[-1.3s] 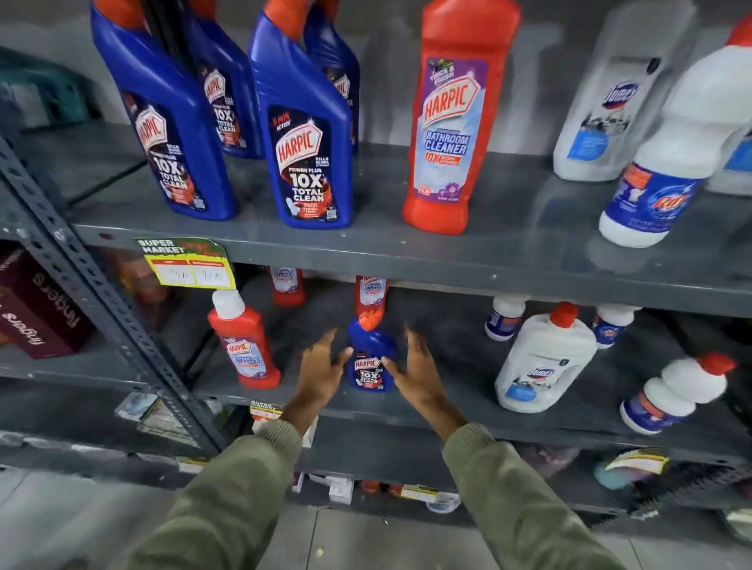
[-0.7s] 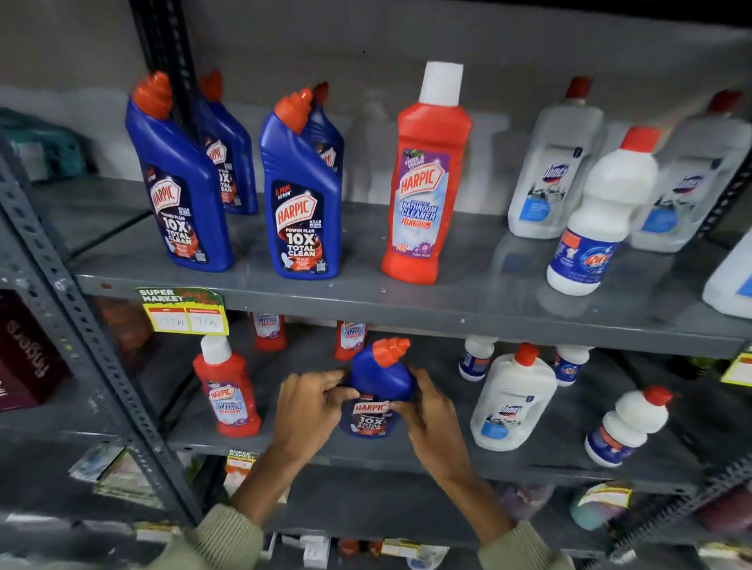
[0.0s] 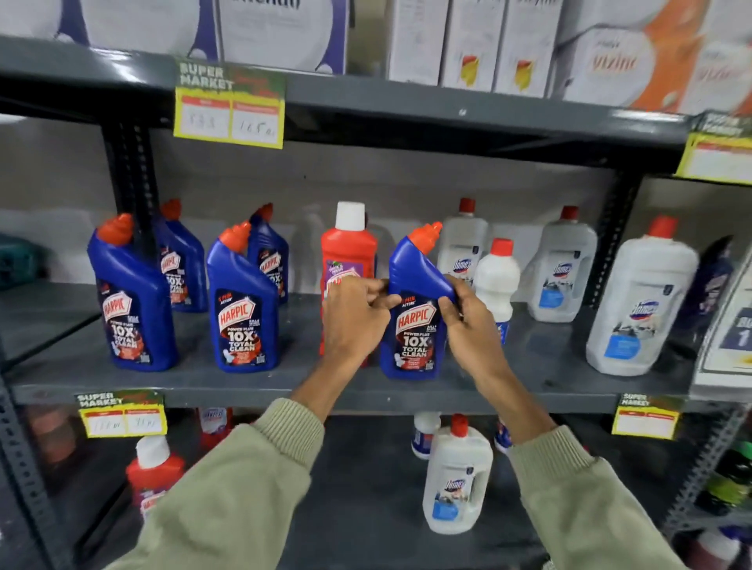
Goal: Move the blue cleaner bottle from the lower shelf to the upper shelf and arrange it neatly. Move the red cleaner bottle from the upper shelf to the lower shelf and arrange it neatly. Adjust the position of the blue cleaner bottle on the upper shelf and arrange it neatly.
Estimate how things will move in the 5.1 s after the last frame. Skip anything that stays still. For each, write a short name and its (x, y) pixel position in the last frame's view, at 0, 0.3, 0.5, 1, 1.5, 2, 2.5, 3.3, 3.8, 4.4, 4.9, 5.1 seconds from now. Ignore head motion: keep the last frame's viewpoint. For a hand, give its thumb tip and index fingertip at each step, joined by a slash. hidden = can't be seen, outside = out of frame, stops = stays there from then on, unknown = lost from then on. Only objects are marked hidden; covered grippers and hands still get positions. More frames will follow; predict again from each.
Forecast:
blue Harpic toilet cleaner bottle: (415, 308) (419, 317) (417, 317) (421, 311) (421, 311) (421, 311) (421, 311) (421, 311) (421, 311) (404, 312) (341, 304) (341, 304)
red Harpic bathroom cleaner bottle: (345, 270) (345, 270) (345, 270) (345, 270) (342, 305) (309, 447) (301, 487) (294, 476) stops
left hand: (394, 298)/(396, 287) (399, 304)/(401, 304) (400, 307)/(399, 304) (316, 284)/(308, 269) (315, 319)/(326, 312) (277, 475)/(288, 460) (280, 508)/(284, 498) (277, 481)/(260, 465) (364, 386)/(347, 351) (377, 336)/(375, 323) (314, 330)/(312, 316) (318, 330)/(307, 308)
right hand: (441, 299)/(437, 279) (442, 306)/(441, 288) (441, 310)/(438, 291) (350, 308)/(378, 269) (359, 318)/(368, 309) (331, 471)/(331, 457) (315, 493)/(317, 480) (312, 487)/(322, 462) (419, 379)/(432, 355) (416, 344)/(423, 333) (350, 336)/(365, 318) (354, 334)/(369, 318)

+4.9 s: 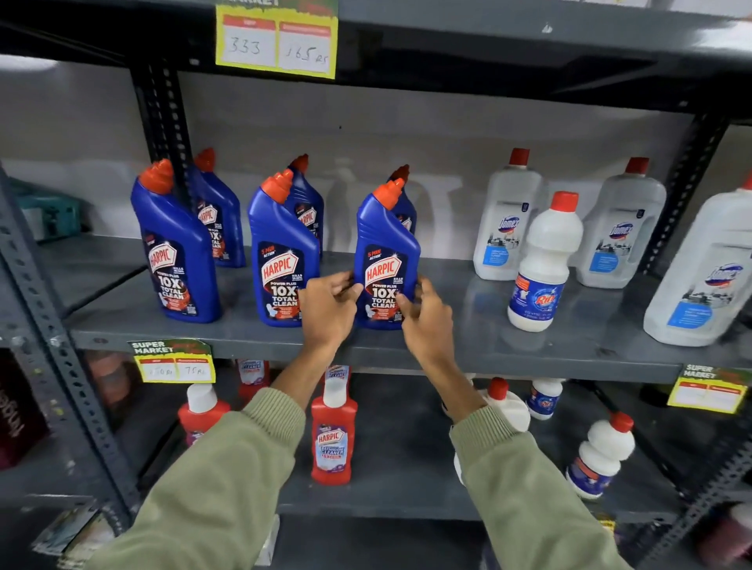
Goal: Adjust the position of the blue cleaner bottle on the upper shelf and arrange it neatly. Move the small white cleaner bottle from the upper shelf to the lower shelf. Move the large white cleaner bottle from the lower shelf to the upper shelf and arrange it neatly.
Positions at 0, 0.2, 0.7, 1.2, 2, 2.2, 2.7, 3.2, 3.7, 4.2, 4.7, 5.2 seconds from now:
small white Rin bottle with red cap: (545, 264) (545, 264) (545, 264) (547, 264) (561, 444) (547, 465) (556, 466) (513, 440) (532, 439) stops
large white Domex bottle with handle: (499, 417) (499, 417) (499, 417) (499, 417) (499, 417) (499, 417) (498, 432) (464, 449) (515, 447) (614, 364) (580, 247) (559, 251)
left hand: (357, 285)/(355, 271) (363, 285)/(351, 262) (500, 280)/(480, 252) (538, 282)/(537, 273) (539, 476)/(534, 434) (519, 475)/(506, 447) (496, 450)/(478, 420) (457, 470)/(447, 436) (509, 463)/(491, 427) (620, 380)/(605, 341) (588, 244)/(591, 224) (567, 244)/(553, 224)
right hand: (394, 293)/(409, 275) (400, 291)/(414, 275) (545, 269)/(584, 247) (539, 266)/(540, 261) (542, 459)/(544, 433) (527, 482)/(534, 454) (535, 482)/(547, 457) (490, 456)/(496, 431) (536, 436)/(528, 415) (656, 359)/(635, 332) (619, 240)/(611, 225) (598, 242)/(590, 226)

